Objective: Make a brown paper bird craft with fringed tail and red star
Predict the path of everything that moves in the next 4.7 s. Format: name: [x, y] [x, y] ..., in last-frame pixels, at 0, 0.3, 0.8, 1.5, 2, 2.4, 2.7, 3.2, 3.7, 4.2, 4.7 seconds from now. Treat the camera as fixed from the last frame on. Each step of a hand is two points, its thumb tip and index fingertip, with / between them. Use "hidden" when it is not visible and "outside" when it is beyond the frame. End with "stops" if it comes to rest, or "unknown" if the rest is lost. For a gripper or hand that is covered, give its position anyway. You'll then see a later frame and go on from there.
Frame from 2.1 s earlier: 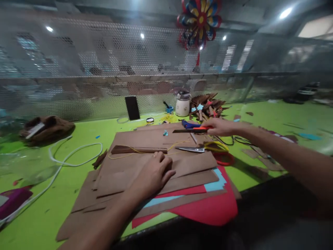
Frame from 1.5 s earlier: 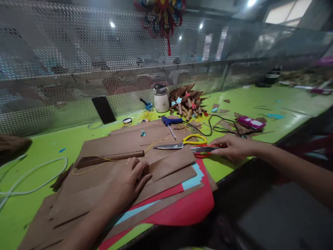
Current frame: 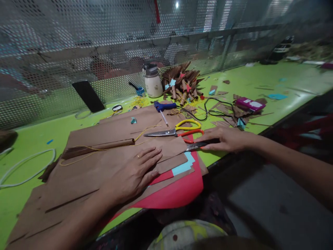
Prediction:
red-handled knife: [201, 144] [203, 146] [201, 148] [197, 150] [196, 151] [195, 153] [192, 154] [188, 156] [194, 167] [190, 172] [178, 177]
folded brown paper strip: [162, 154] [163, 157] [161, 159] [161, 159] [161, 160] [161, 162] [161, 163] [159, 164] [156, 176] stops
left hand: [156, 173]/[164, 154] [158, 176]/[164, 155] [158, 179]/[162, 153] [159, 182]/[163, 157] [159, 182]/[163, 157] [159, 181]/[162, 155] [159, 182]/[162, 155] [162, 189]/[164, 159] [153, 181]/[164, 173] [153, 181]/[163, 172] [152, 181]/[163, 170]
right hand: [206, 149]/[194, 143] [209, 151]/[197, 145] [205, 154]/[193, 147] [200, 156]/[190, 149] [200, 157]/[189, 151] [201, 158]/[190, 152] [198, 160]/[188, 155] [195, 164]/[186, 157] [202, 173]/[190, 164] [198, 178]/[187, 169] [186, 183]/[176, 174]

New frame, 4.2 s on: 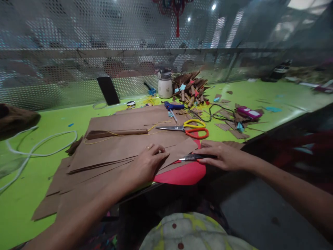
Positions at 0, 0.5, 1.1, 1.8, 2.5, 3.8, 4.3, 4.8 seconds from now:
red-handled knife: [196, 158] [186, 160] [183, 166] [174, 172] [171, 174] [150, 190] [142, 194] [169, 184]
folded brown paper strip: [168, 158] [167, 157] [164, 160] [163, 162] [151, 169] [142, 174] [140, 173] [164, 167]
left hand: [165, 161]/[172, 156] [163, 161]/[172, 155] [161, 161]/[172, 158] [163, 163]/[172, 158] [145, 174]/[151, 172] [127, 186]/[139, 180] [126, 185]/[139, 179] [152, 175]/[158, 172]
right hand: [202, 162]/[192, 156] [193, 164]/[184, 158] [191, 170]/[181, 165] [183, 176]/[173, 170] [179, 179]/[171, 173] [155, 196]/[149, 191] [147, 200]/[144, 196] [176, 190]/[169, 182]

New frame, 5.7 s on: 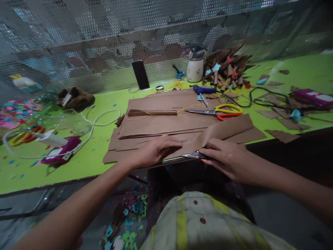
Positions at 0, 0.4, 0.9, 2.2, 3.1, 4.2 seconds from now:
red-handled knife: [199, 156] [192, 158] [187, 159] [167, 165] [211, 99] [193, 100]
folded brown paper strip: [193, 144] [188, 146] [184, 146] [180, 142] [186, 144] [179, 121]
left hand: [175, 151]/[185, 147] [173, 150]/[185, 148] [169, 151]/[183, 146] [171, 149]/[182, 142] [179, 153]/[179, 143] [156, 115]/[154, 116]
right hand: [207, 162]/[200, 155] [199, 163]/[192, 158] [195, 163]/[187, 159] [172, 170]/[167, 163] [213, 104]/[210, 99] [203, 122]/[208, 125]

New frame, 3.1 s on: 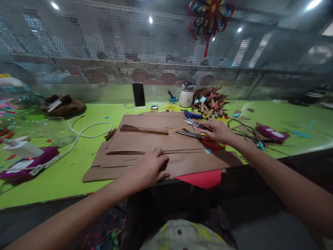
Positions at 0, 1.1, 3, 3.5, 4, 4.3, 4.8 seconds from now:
red-handled knife: [200, 126] [185, 124] stops
folded brown paper strip: [177, 165] [173, 142] [161, 145] [154, 129] [154, 123] stops
left hand: [170, 174]/[170, 164] [152, 135]/[150, 135] [152, 119]/[159, 121] [154, 119]/[160, 117] [150, 114]/[159, 110] [149, 113]/[159, 111] [160, 120]/[159, 114]
right hand: [201, 130]/[199, 125] [193, 145]/[197, 148] unknown

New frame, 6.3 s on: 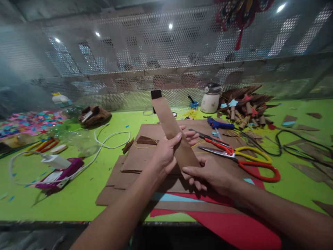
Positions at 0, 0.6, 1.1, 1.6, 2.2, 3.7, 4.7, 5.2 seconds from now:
folded brown paper strip: [178, 139] [175, 136] [171, 131] [172, 135] [178, 137] [202, 155] [198, 171] [191, 172]
left hand: [184, 134]/[185, 125] [183, 133]/[185, 124] [180, 130]/[181, 121] [180, 132]/[183, 124] [184, 133]/[185, 124] [208, 156]/[217, 161] [185, 156]/[192, 149] [187, 138]/[202, 143]
right hand: [184, 170]/[187, 177] [185, 173]/[190, 179] [190, 166]/[193, 175] [189, 168]/[187, 177] [184, 178]/[185, 185] [209, 134]/[205, 138] [209, 172]/[193, 161] [200, 173]/[184, 163]

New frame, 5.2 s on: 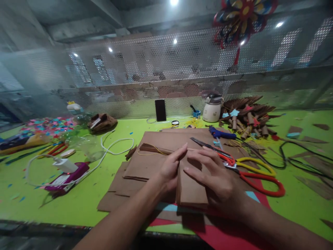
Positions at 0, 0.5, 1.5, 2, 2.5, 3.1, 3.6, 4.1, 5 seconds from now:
folded brown paper strip: [190, 181] [189, 179] [181, 172] [180, 165] [179, 170] [187, 172] [200, 160] [201, 164] [198, 159]
left hand: [188, 147]/[202, 153] [188, 146]/[201, 151] [186, 145]/[193, 143] [181, 141]/[187, 137] [189, 151]/[193, 141] [201, 167]/[204, 158] [201, 166]/[205, 175] [206, 171]/[207, 178] [205, 168]/[206, 169]
right hand: [199, 182]/[184, 171] [197, 181]/[182, 174] [189, 189]/[178, 178] [201, 154]/[199, 163] [197, 147]/[194, 149] [198, 154]/[198, 158] [211, 142]/[203, 147] [210, 145]/[209, 154] [210, 144]/[213, 156]

